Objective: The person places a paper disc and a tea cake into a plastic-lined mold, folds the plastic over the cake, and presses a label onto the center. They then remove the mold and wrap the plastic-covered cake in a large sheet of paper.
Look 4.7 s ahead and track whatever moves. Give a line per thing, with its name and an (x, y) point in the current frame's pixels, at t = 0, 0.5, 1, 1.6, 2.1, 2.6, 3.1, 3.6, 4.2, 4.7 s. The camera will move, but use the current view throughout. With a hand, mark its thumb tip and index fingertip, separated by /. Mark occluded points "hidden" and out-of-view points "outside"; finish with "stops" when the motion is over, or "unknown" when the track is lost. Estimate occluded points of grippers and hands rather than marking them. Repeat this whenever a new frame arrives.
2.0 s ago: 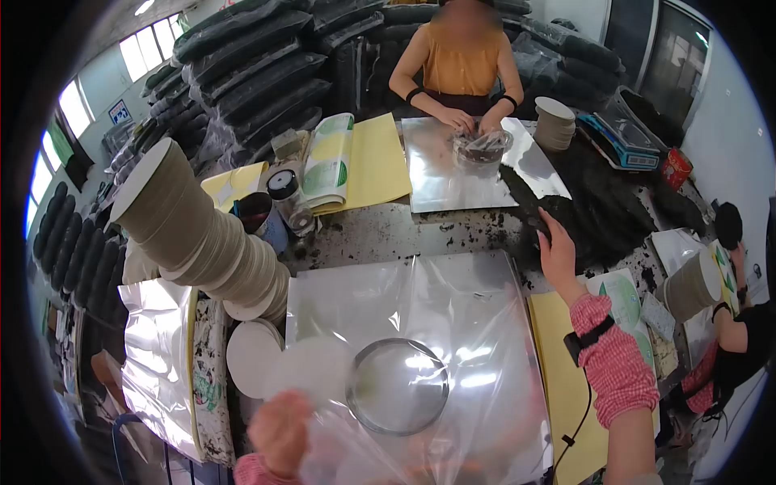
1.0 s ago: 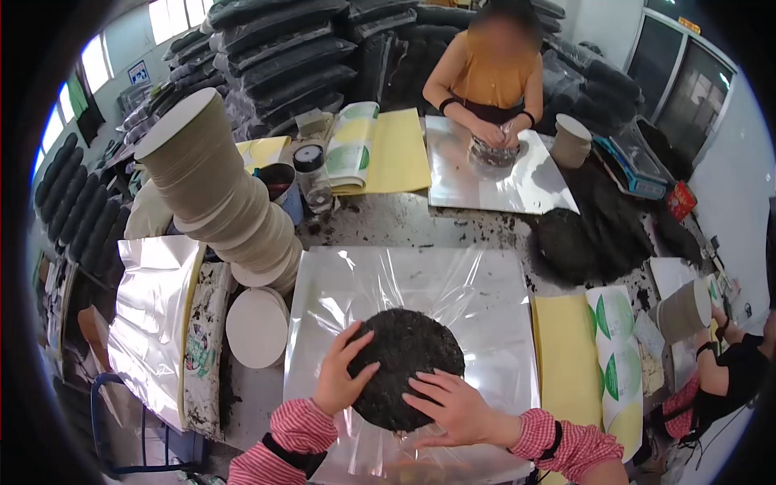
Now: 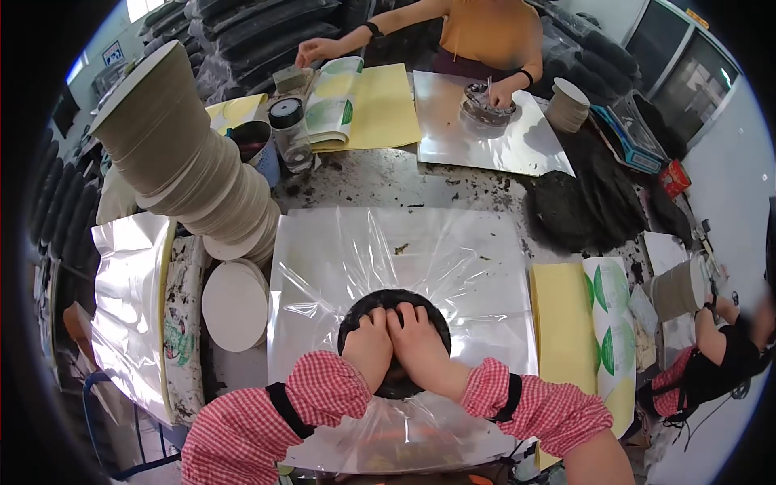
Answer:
round metal ring mold: (394, 344) (394, 344) (394, 344) (394, 344) (394, 344) (394, 344) (394, 344) (394, 344) (394, 344) (457, 395)
clear plastic sheet: (400, 337) (400, 337) (401, 339) (377, 317) (392, 347) stops
round green and white label: (616, 349) (616, 349) (616, 349) (616, 349) (616, 349) (616, 349) (619, 346) (474, 357) (389, 357) (385, 357)
left hand: (380, 347)/(380, 319) (332, 376)/(330, 364) (313, 380)/(296, 343) (383, 377)/(340, 320) (392, 363)/(378, 344) (407, 373)/(396, 322) (405, 377)/(396, 324) (408, 371)/(398, 327) (334, 345)/(327, 320) (424, 435)/(439, 398)
right hand: (393, 351)/(392, 316) (462, 374)/(476, 356) (536, 354)/(548, 321) (395, 361)/(388, 337) (410, 344)/(402, 340) (472, 358)/(474, 354) (606, 357)/(608, 352) (487, 402)/(506, 355) (369, 371)/(368, 319) (383, 364)/(402, 307)

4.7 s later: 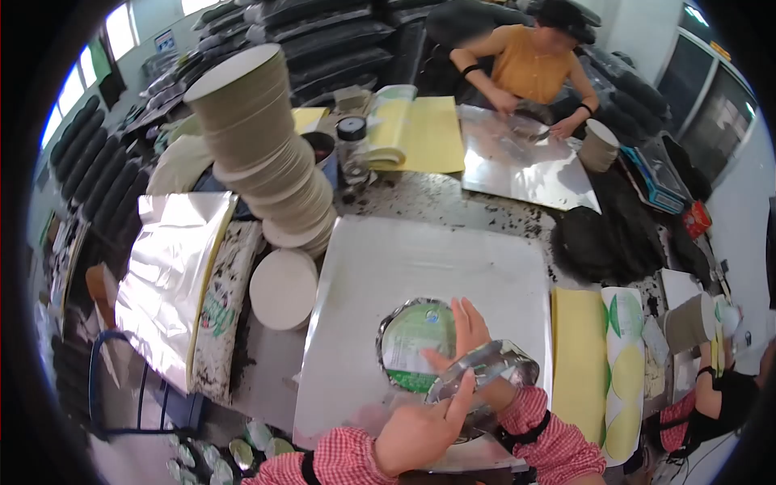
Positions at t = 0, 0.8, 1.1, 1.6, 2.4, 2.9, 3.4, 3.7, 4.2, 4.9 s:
round metal ring mold: (483, 380) (405, 401) (406, 394) (398, 377) (431, 343) stops
dark round tea cake: (582, 245) (582, 245) (582, 245) (582, 245) (582, 245) (564, 244) (455, 306) (433, 336) stops
clear plastic sheet: (430, 327) (423, 346) (421, 345) (428, 348) (442, 324) (446, 328) (435, 336) stops
white paper disc: (284, 290) (284, 290) (284, 290) (284, 290) (293, 277) (431, 340) hidden hidden hidden hidden
left hand: (449, 414)/(469, 375) (321, 440)/(317, 431) (317, 440)/(316, 424) (328, 426)/(329, 420) (300, 330)/(304, 297) (452, 375)/(467, 338) (396, 297)/(418, 281) (402, 337)/(405, 302) (413, 361)/(425, 310) (422, 378)/(415, 373)
right hand: (417, 354)/(441, 304) (426, 446)/(432, 409) (428, 440)/(439, 418) (422, 427)/(431, 401) (586, 266)/(591, 242) (572, 265)/(573, 242) (495, 356)/(483, 334) (441, 333)/(440, 326) (429, 373)/(432, 317) (432, 368)/(448, 369)

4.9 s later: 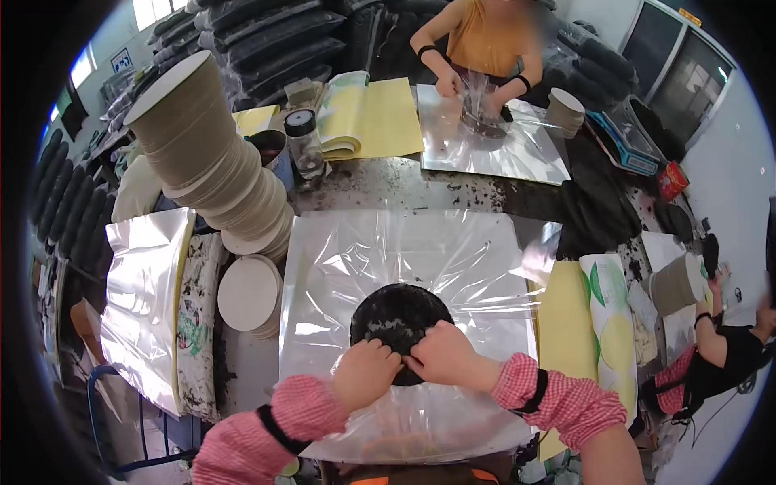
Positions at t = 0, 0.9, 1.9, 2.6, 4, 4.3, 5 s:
round metal ring mold: (401, 335) (401, 335) (401, 335) (401, 335) (401, 335) (401, 335) (461, 365)
clear plastic sheet: (410, 331) (407, 330) (416, 305) (408, 337) stops
round green and white label: (605, 284) (605, 284) (605, 284) (605, 284) (592, 239) (408, 341) (403, 340)
left hand: (398, 373)/(391, 369) (386, 408)/(361, 360) (428, 351)/(406, 312) (411, 362)/(419, 319) (425, 362)/(421, 320) (427, 371)/(425, 334) (417, 376)/(432, 337)
right hand: (408, 361)/(425, 360) (476, 365)/(491, 324) (461, 270)/(457, 256) (408, 362)/(410, 353) (555, 307)/(569, 276) (413, 391)/(429, 331) (388, 373)/(386, 326)

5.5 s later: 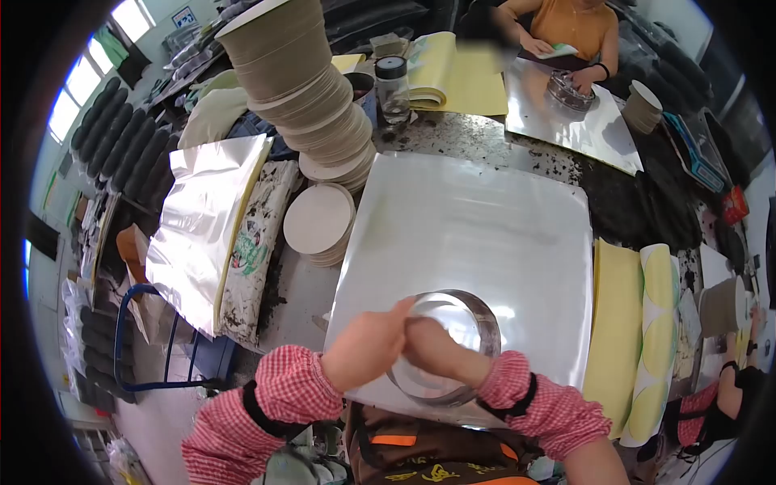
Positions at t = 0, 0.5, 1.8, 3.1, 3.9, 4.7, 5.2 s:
round metal ring mold: (443, 347) (441, 339) (474, 287) stops
dark round tea cake: hidden hidden (612, 198) (483, 271) (472, 277) (475, 287) (475, 287)
left hand: (403, 339)/(413, 303) (349, 382)/(346, 372) unknown
right hand: (398, 347)/(397, 332) (456, 393)/(473, 366) unknown

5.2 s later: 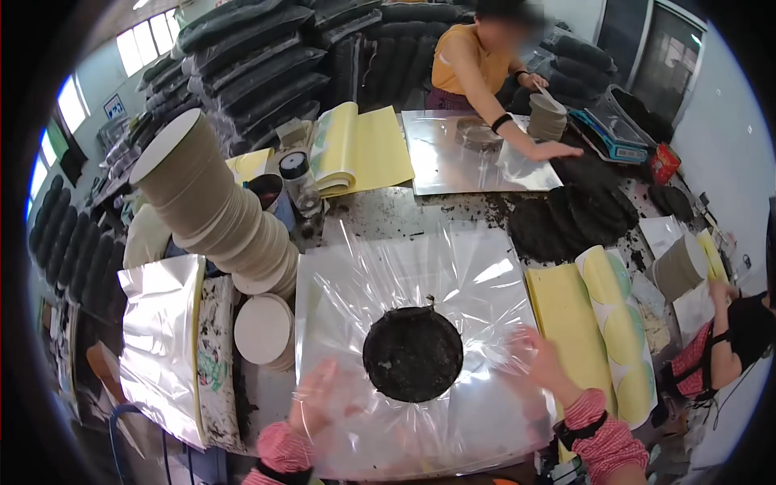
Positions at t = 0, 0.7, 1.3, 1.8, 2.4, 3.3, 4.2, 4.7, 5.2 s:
round metal ring mold: (413, 355) (413, 355) (413, 355) (413, 355) (413, 355) (413, 355) (420, 359) (411, 421) (393, 403)
dark round tea cake: (413, 354) (413, 354) (413, 354) (413, 354) (413, 354) (413, 354) (413, 354) (327, 420) hidden
clear plastic sheet: (416, 349) (415, 331) (419, 354) (420, 359) (420, 359) (420, 359) (420, 359) (327, 420) hidden
round green and white label: hidden hidden hidden hidden (643, 384) (643, 384) (418, 359) (325, 420) hidden
yellow and white label backing sheet: (620, 336) hidden hidden (615, 323) (591, 347) (572, 344) stops
left hand: (339, 391)/(337, 365) (414, 364)/(395, 327) (422, 365)/(422, 339) (443, 377)/(431, 333) (436, 380)/(430, 333) (425, 371)/(422, 336) (381, 361)/(368, 338) (411, 430)/(415, 410) (322, 466)/(322, 461)
right hand: (505, 362)/(520, 322) (423, 368)/(416, 344) (426, 355)/(427, 347) (620, 327)/(636, 330) (576, 371)/(580, 371) (636, 358)/(633, 337) (395, 389)/(384, 343) (363, 413)/(366, 369) (434, 445)/(431, 410)

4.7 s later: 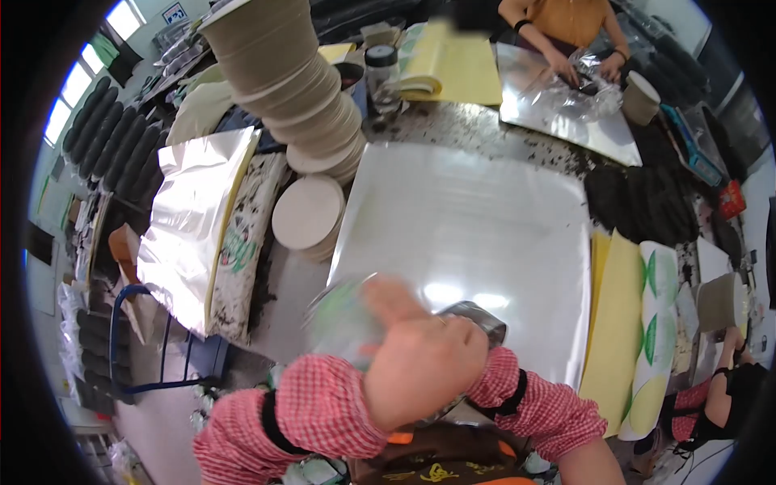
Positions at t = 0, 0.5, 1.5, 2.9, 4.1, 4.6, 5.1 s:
round metal ring mold: (458, 346) (432, 323) (429, 364) (471, 269) stops
dark round tea cake: (607, 202) (607, 202) (607, 202) (632, 172) (472, 264) stops
clear plastic sheet: (467, 261) (467, 261) (451, 273) (468, 269) stops
white paper disc: (307, 211) (307, 211) (307, 211) (479, 268) hidden hidden hidden
left hand: (455, 356)/(468, 333) (328, 378)/(331, 371) (334, 375)/(336, 368) (462, 325)/(481, 297) (450, 251)/(454, 215) (455, 302)/(459, 243) (462, 309)/(456, 292)
right hand: (396, 325)/(416, 276) (459, 383)/(470, 342) (456, 410)/(463, 391) (636, 202)/(643, 184) (482, 294)/(487, 250) (478, 265)/(479, 248) (472, 298)/(489, 296)

